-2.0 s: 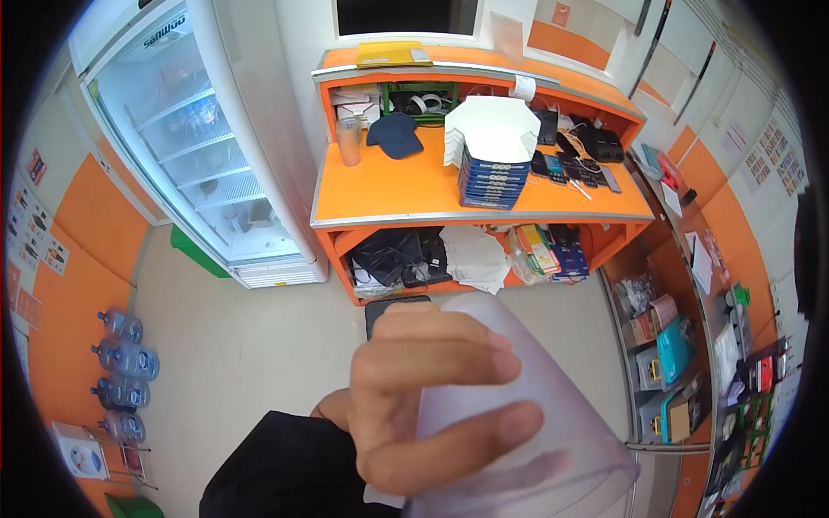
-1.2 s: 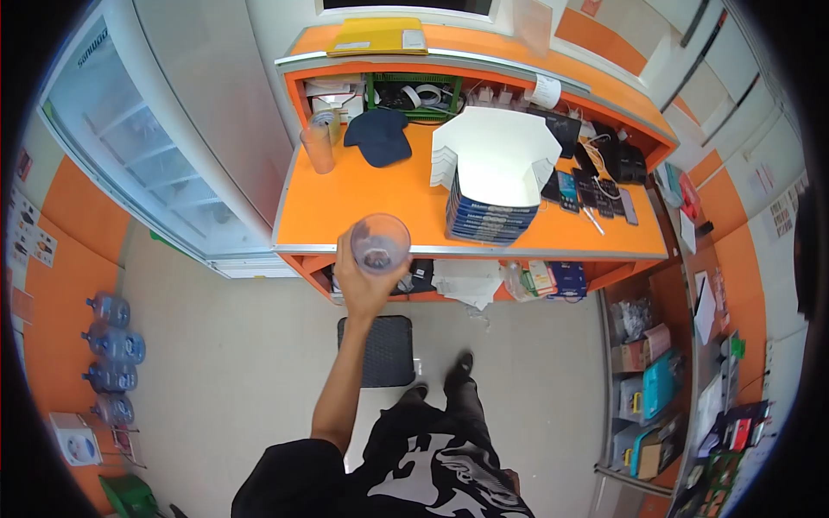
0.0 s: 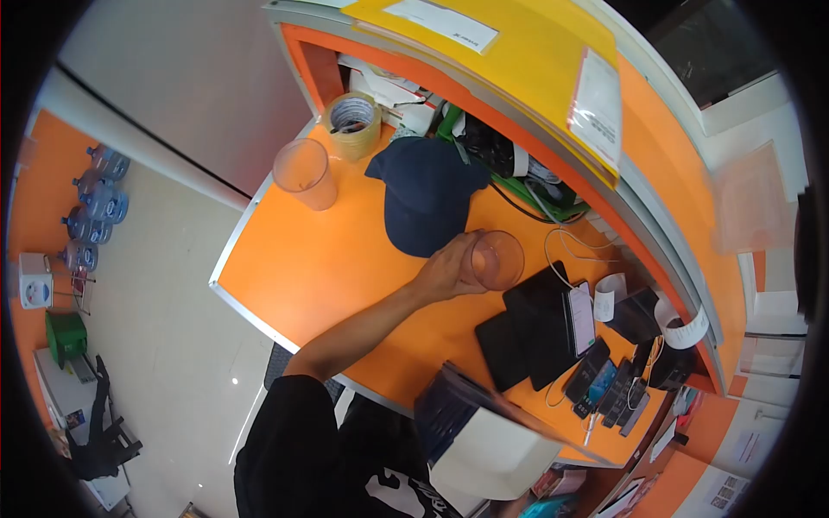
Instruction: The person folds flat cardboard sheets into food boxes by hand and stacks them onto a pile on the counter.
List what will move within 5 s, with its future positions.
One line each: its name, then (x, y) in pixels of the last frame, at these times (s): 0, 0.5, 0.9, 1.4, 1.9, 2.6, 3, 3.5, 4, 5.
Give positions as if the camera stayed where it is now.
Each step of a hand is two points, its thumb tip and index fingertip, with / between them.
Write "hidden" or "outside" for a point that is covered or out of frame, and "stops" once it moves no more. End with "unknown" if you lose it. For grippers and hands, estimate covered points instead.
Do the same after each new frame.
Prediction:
translucent plastic cup: (490, 260) (491, 261) (467, 309) (423, 384) (369, 463) hidden hidden hidden hidden hidden
bundle of flat white cardboard sheets: (436, 374) (436, 374) (436, 374) (436, 374) (436, 374) (453, 347) (457, 334) (453, 322) (458, 330) (430, 417)
left hand: (488, 290)/(478, 231) (492, 291)/(475, 231) (482, 292)/(462, 244) (455, 321)/(428, 283) (347, 461)/(347, 459) (430, 322)/(428, 317) (453, 301)/(442, 279) (449, 287)/(442, 268) (454, 300)/(457, 285) (420, 377)/(431, 367)
right hand: (512, 478)/(515, 468) (504, 439)/(516, 429) (501, 434)/(515, 427) (493, 435)/(501, 431) (387, 438)/(398, 435) (321, 421)/(332, 446) (329, 420)/(338, 444) (327, 419)/(337, 444) (330, 418)/(339, 443) (334, 464)/(342, 465)

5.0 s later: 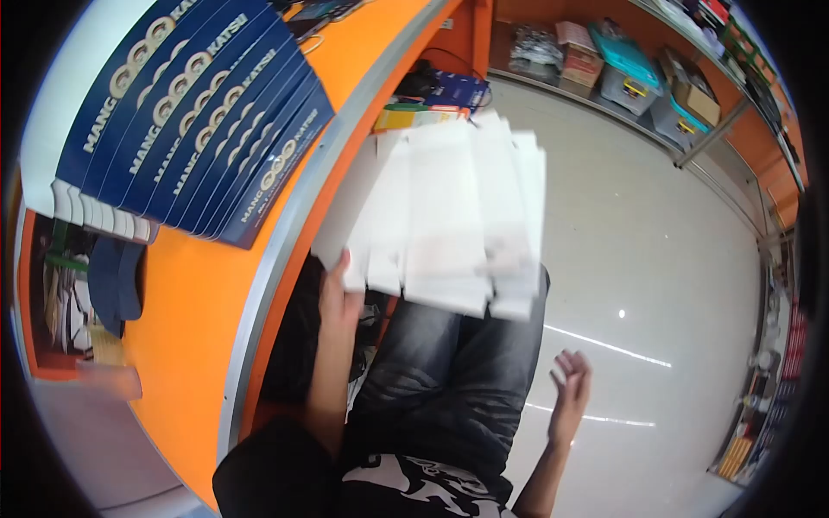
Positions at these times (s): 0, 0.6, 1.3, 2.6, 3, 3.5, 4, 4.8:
bundle of flat white cardboard sheets: (440, 218) (446, 347) (444, 341) (366, 333) stops
blue and white cardboard food box: hidden (446, 347) (444, 341) (471, 279) (474, 282) (525, 279) (464, 286) (458, 294)
left hand: (346, 252)/(343, 237) (365, 354)/(321, 318) (399, 336)/(379, 299) (511, 343)/(520, 339) (516, 360)/(524, 361) (389, 302)/(411, 284) (443, 336)/(455, 315) (445, 335)/(446, 308)
right hand: (563, 374)/(575, 351) (517, 360)/(558, 330) (532, 332)/(548, 314) (506, 386)/(518, 357) (520, 375)/(532, 351) (603, 343)/(590, 314) (434, 393)/(442, 344) (426, 404)/(414, 391)

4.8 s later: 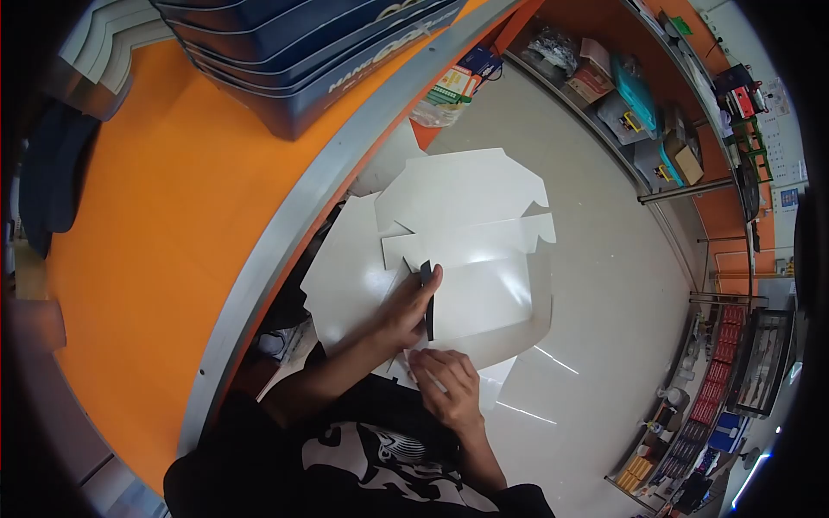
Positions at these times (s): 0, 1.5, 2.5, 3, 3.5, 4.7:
blue and white cardboard food box: (473, 259) (475, 229) (469, 243) (466, 227) (475, 227) (543, 277)
left hand: (447, 299)/(444, 270) (457, 287)/(461, 264) (439, 273)/(445, 268) (465, 310)/(461, 275) (468, 323)/(463, 279) (480, 333)/(453, 259)
right hand: (420, 372)/(416, 358) (470, 352)/(472, 339) (477, 341)/(468, 330) (481, 334)/(489, 324) (472, 331)/(485, 306) (485, 317)/(497, 311)

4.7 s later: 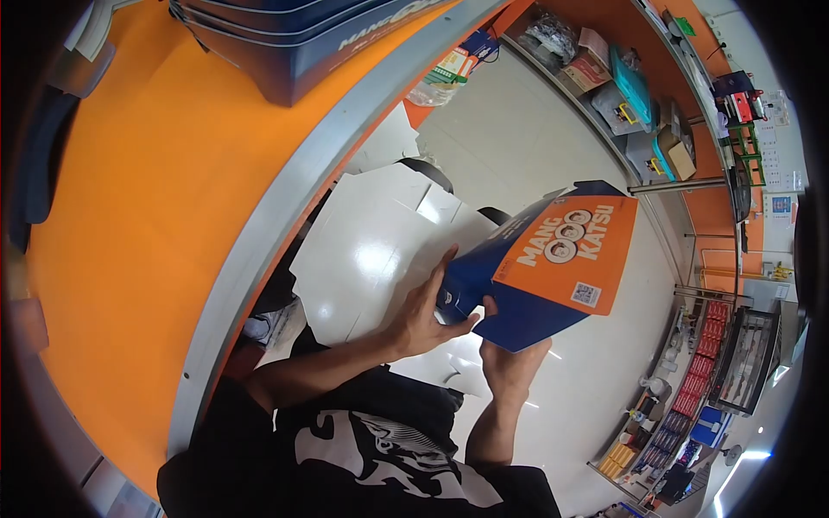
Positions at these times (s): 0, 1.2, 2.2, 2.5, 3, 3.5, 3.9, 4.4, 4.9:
blue and white cardboard food box: (544, 265) (445, 282) (439, 283) (431, 288) (447, 292) (441, 269) (525, 255) (458, 278) (470, 271)
left hand: (476, 321)/(450, 243) (395, 287)/(383, 249) (464, 336)/(478, 311) (460, 335)/(477, 307) (447, 300)/(429, 261) (390, 244)/(386, 223) (567, 326)/(574, 245) unknown
right hand: (484, 305)/(497, 299) (515, 299)/(516, 293) (492, 311)/(490, 311) (481, 319)/(482, 316) (484, 315)/(479, 312) (484, 303)/(481, 292) (577, 287)/(551, 257) (519, 286)/(506, 277) (528, 271)/(509, 262)

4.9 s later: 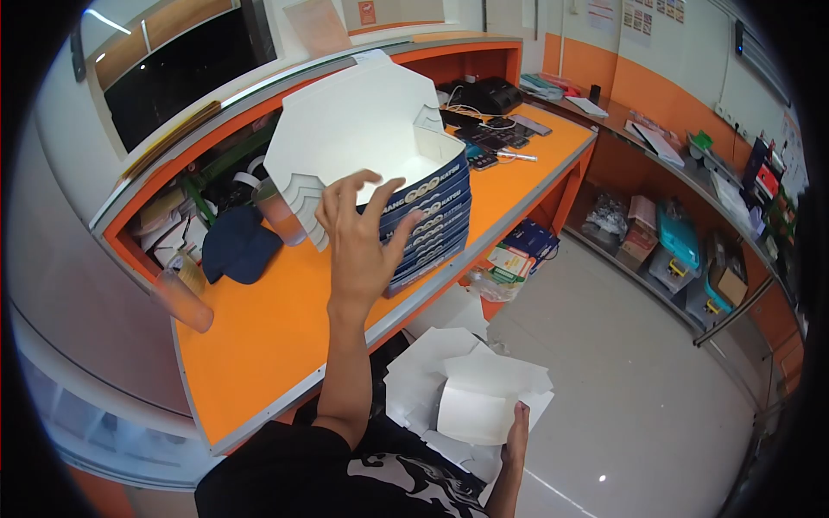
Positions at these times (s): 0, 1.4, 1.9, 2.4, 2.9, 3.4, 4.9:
blue and white cardboard food box: (483, 401) (419, 128) (413, 138) (337, 155) (334, 146) (344, 149) (383, 151)
left hand: (412, 213)/(396, 184) (378, 214)/(340, 191) (379, 216)/(333, 194) (374, 210)/(337, 193) (387, 209)/(352, 202) (391, 212)/(352, 203) (396, 185)/(338, 177)
right hand: (522, 403)/(514, 400) (420, 109)/(434, 116) (410, 110)/(430, 102) (315, 167)/(341, 146) (326, 174)/(348, 161) (325, 179)/(352, 169) (415, 110)/(436, 124)

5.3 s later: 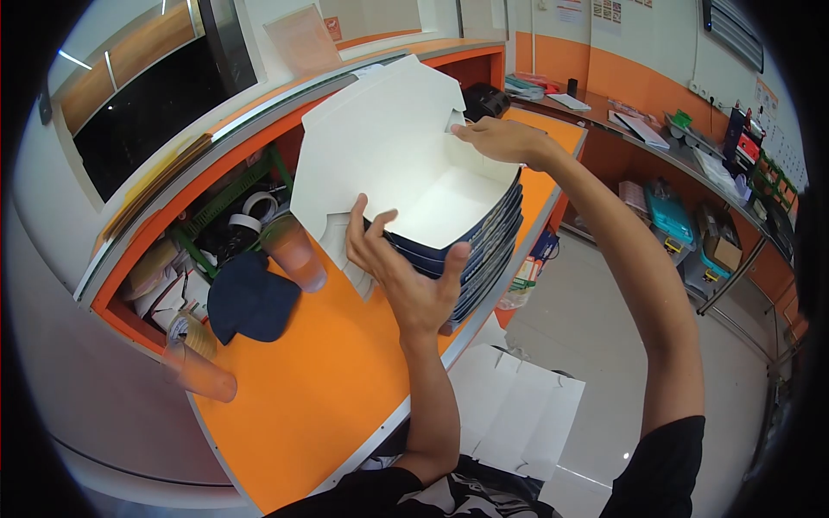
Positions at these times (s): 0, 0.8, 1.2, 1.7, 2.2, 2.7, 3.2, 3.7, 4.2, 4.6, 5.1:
stack of folded blue food boxes: (460, 240) (454, 243) (455, 241) (443, 243) (457, 264) (469, 260) (467, 262) (463, 261) (460, 263) (467, 259) (488, 259)
blue and white cardboard food box: (427, 181) (430, 185) (444, 193) (430, 182) (452, 202) (459, 190) (462, 196) (459, 197) (455, 195) (466, 200) (467, 209)
left hand: (468, 242)/(389, 215) (456, 243)/(371, 215) (479, 252)/(375, 224) (410, 281)/(349, 278) (332, 306)/(357, 263) (371, 231)/(412, 204) (362, 208)/(405, 189) (361, 193)/(403, 178) (345, 191)/(384, 174) (542, 336)/(497, 289) (453, 272)/(444, 275)
right hand: (452, 127)/(473, 151) (449, 136)/(474, 141) (470, 135)/(477, 154) (524, 149)/(499, 156) (535, 236)/(534, 207) (539, 201)/(516, 188) (537, 209)/(511, 193) (524, 212)/(508, 196) (560, 210)/(530, 193) (515, 269)/(507, 240) (527, 282)/(532, 258)

